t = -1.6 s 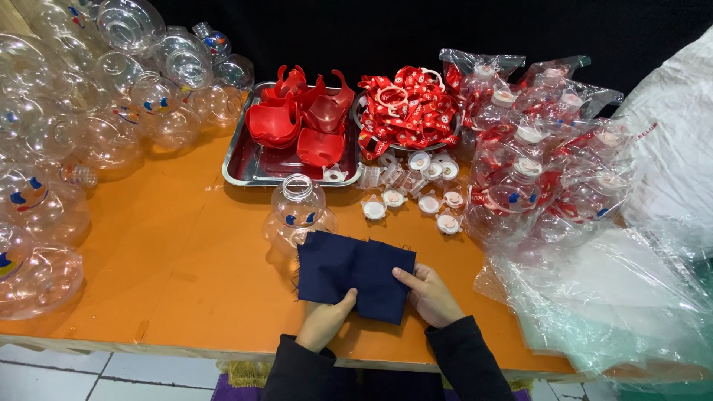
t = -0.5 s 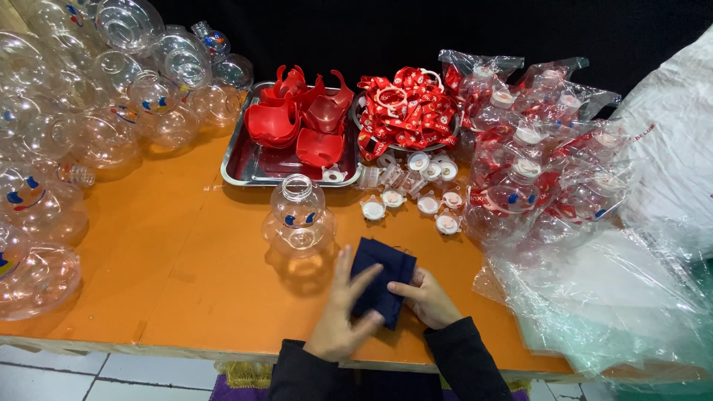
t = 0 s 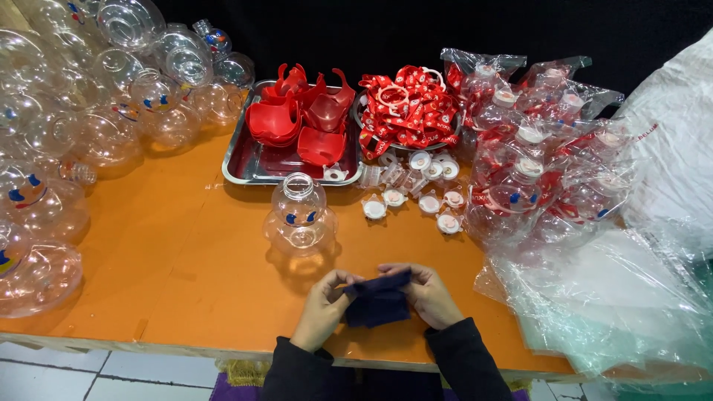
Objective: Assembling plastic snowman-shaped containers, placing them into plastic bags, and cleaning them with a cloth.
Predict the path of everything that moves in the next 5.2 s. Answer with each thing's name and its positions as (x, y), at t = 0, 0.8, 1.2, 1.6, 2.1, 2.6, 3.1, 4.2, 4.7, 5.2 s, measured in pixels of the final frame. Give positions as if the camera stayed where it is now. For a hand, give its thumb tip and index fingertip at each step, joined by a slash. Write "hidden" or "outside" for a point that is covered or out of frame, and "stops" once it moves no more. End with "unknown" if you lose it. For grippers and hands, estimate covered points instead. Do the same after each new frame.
navy blue cloth: (378, 300) (380, 289) (398, 272) (423, 252) (382, 277) (396, 262) (399, 260) (396, 256) (374, 272) (366, 277)
clear plastic snowman bottle: (301, 219) (301, 219) (301, 219) (304, 222) (363, 241) (364, 244) (361, 244) (365, 235) (362, 239) (359, 235)
left hand: (357, 287)/(351, 288) (366, 294)/(350, 298) (341, 271)/(319, 253) (315, 237)/(278, 197) (365, 254)/(360, 231) (366, 251)/(358, 233) (356, 244)/(354, 230) (346, 236)/(346, 225) (340, 241)/(346, 234) (331, 239)/(331, 222)
right hand: (393, 279)/(387, 276) (406, 279)/(400, 277) (397, 275)/(396, 264) (423, 255)/(423, 248) (379, 290)/(376, 260) (398, 266)/(385, 238) (404, 263)/(390, 236) (394, 263)/(391, 231) (371, 282)/(367, 254) (355, 290)/(355, 262)

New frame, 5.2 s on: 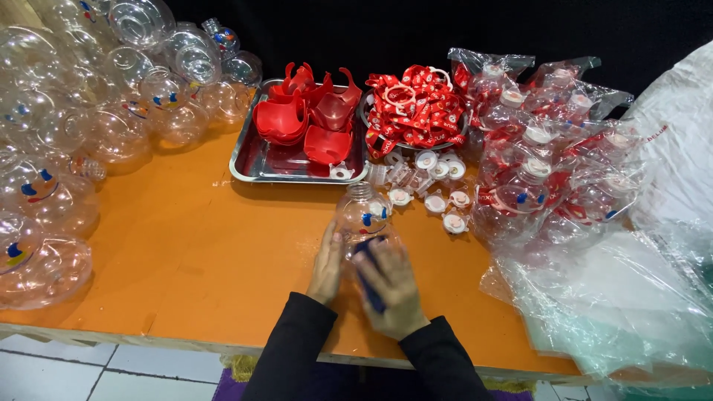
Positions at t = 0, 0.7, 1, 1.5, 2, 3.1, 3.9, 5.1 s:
navy blue cloth: (370, 274) (371, 270) (393, 265) (406, 254) (392, 261) (409, 251) (378, 268) (350, 283)
clear plastic snowman bottle: (363, 233) (375, 232) (378, 234) (373, 231) (375, 232) (374, 233) (358, 231) (354, 228)
left hand: (335, 236)/(335, 220) (346, 238)/(352, 221) (361, 249)/(354, 229) (355, 245)/(349, 232) (355, 247)/(353, 228) (355, 246)/(348, 227) (346, 245)/(347, 233) (323, 234)/(359, 227)
right hand: (359, 287)/(359, 259) (364, 282)/(363, 253) (388, 274)/(389, 242) (405, 260)/(399, 230) (385, 268)/(388, 239) (408, 258)/(402, 230) (363, 283)/(369, 253) (344, 295)/(336, 277)

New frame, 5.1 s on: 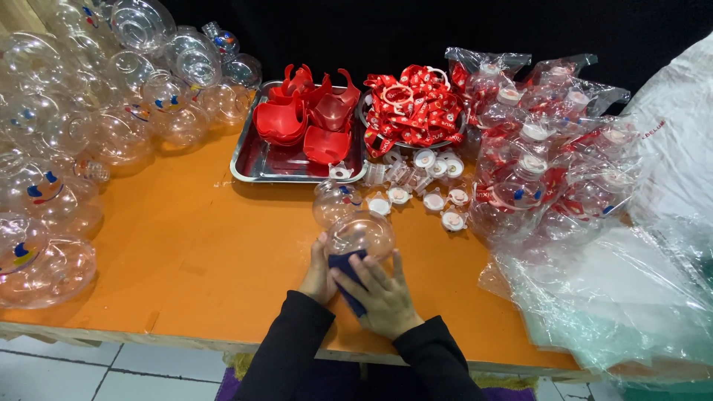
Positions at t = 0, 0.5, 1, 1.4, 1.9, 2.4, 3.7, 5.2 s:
navy blue cloth: (349, 281) (401, 250) (402, 250) (393, 267) (372, 273) (407, 248) (409, 254) (373, 275)
clear plastic snowman bottle: (352, 226) (358, 228) (357, 230) (359, 230) (364, 229) (371, 234) (369, 237) (366, 229)
left hand: (321, 232)/(357, 225) (331, 234)/(359, 221) (336, 245)/(359, 221) (351, 256)/(353, 222) (347, 248)/(345, 219) (347, 246)/(347, 223) (338, 239)/(351, 225) (341, 249)/(368, 232)
right hand: (344, 292)/(335, 274) (394, 264)/(413, 231) (397, 263)/(411, 231) (386, 284)/(390, 248) (361, 291)/(362, 262) (406, 253)/(403, 224) (408, 259)/(408, 235) (359, 293)/(364, 262)

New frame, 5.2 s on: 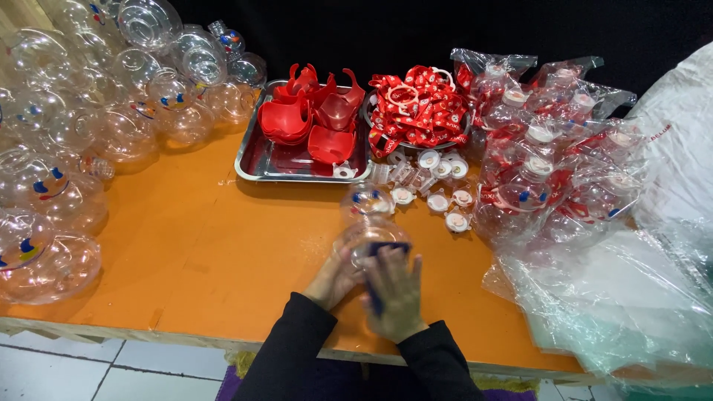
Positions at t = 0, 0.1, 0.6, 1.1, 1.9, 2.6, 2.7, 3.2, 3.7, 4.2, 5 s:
navy blue cloth: (378, 276) (365, 276) (408, 264) (420, 256) (407, 265) (391, 276) (386, 278) (418, 258) (382, 280) (412, 258) (354, 281)
clear plastic snowman bottle: (371, 229) (367, 229) (373, 228) (380, 238) (374, 237) (376, 241) (377, 241) (377, 242) (377, 241) (377, 245) (365, 235)
left hand: (346, 249)/(373, 232) (341, 241)/(369, 226) (342, 248)/(363, 228) (363, 265)/(364, 231) (356, 261)/(356, 227) (360, 267)/(361, 229) (360, 269)/(363, 229) (353, 274)/(358, 231) (362, 270)/(359, 229) (351, 254)/(359, 230) (355, 254)/(352, 246)
right hand: (363, 294)/(369, 263) (349, 294)/(349, 265) (397, 281)/(415, 246) (421, 270)/(419, 240) (404, 278)/(409, 243) (384, 288)/(383, 260) (375, 293)/(372, 264) (421, 265)/(411, 237) (371, 295)/(368, 270) (416, 266)/(408, 244) (342, 299)/(335, 271)

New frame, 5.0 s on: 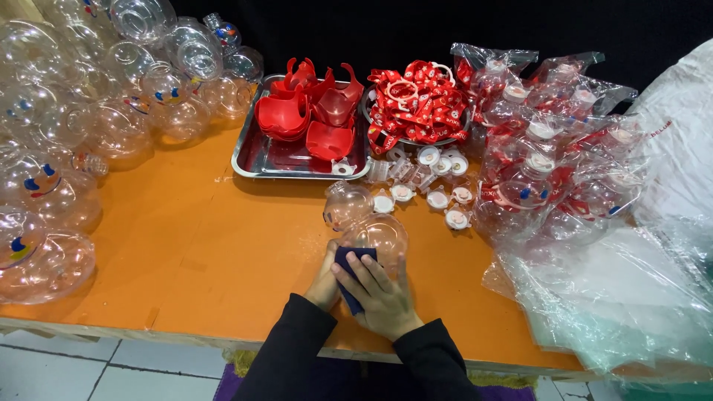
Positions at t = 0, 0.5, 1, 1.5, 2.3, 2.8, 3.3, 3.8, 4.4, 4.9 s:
navy blue cloth: (352, 277) (386, 260) (411, 245) (396, 257) (359, 263) (404, 240) (408, 238) (363, 257) (372, 254) (398, 251)
clear plastic snowman bottle: (363, 231) (360, 230) (364, 231) (356, 233) (356, 224) (357, 229) (361, 229) (343, 218) (341, 218) (358, 231)
left hand: (353, 250)/(350, 242) (345, 239)/(360, 231) (340, 235)/(351, 243) (336, 247)/(356, 228) (339, 236)/(366, 232) (330, 228)/(368, 226) (331, 230)/(370, 233) (301, 226)/(355, 226) (312, 222)/(357, 224) (346, 239)/(369, 232)
right hand: (341, 295)/(334, 268) (371, 272)/(379, 246) (414, 254)/(404, 227) (383, 272)/(397, 239) (348, 285)/(342, 257) (402, 256)/(408, 222) (399, 257)/(410, 222) (350, 276)/(352, 250) (357, 273)/(362, 240) (389, 271)/(394, 232)

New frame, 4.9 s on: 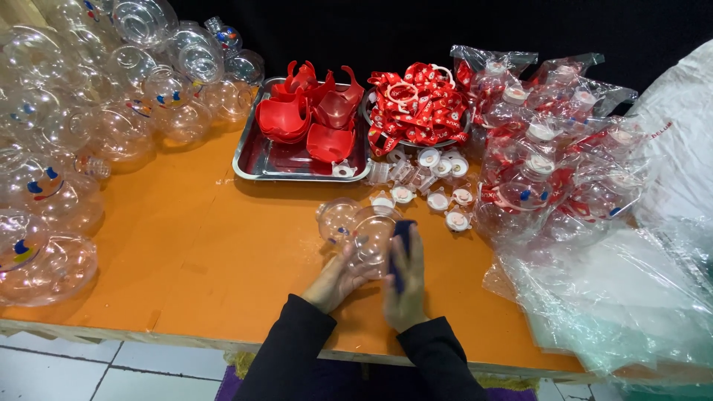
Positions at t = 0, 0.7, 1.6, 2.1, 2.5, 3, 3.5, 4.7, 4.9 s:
navy blue cloth: (399, 255) (402, 259) (397, 259) (376, 279) (384, 274) (419, 250) (374, 279) (412, 260) (392, 276)
clear plastic snowman bottle: (359, 235) (360, 241) (367, 242) (372, 242) (376, 243) (377, 246) (370, 238) (373, 252) (368, 247)
left hand: (346, 243)/(370, 236) (348, 257)/(363, 235) (364, 269)/(357, 232) (359, 267)/(364, 228) (368, 267)/(366, 229) (369, 267)/(355, 229) (352, 252)/(356, 226) (347, 252)/(367, 235) (345, 251)/(356, 229)
right hand: (389, 275)/(394, 236) (399, 277)/(399, 243) (399, 269)/(386, 245) (376, 298)/(363, 269) (389, 287)/(375, 262) (426, 243)/(406, 234) (364, 298)/(354, 269) (415, 267)/(402, 253) (389, 295)/(382, 262)

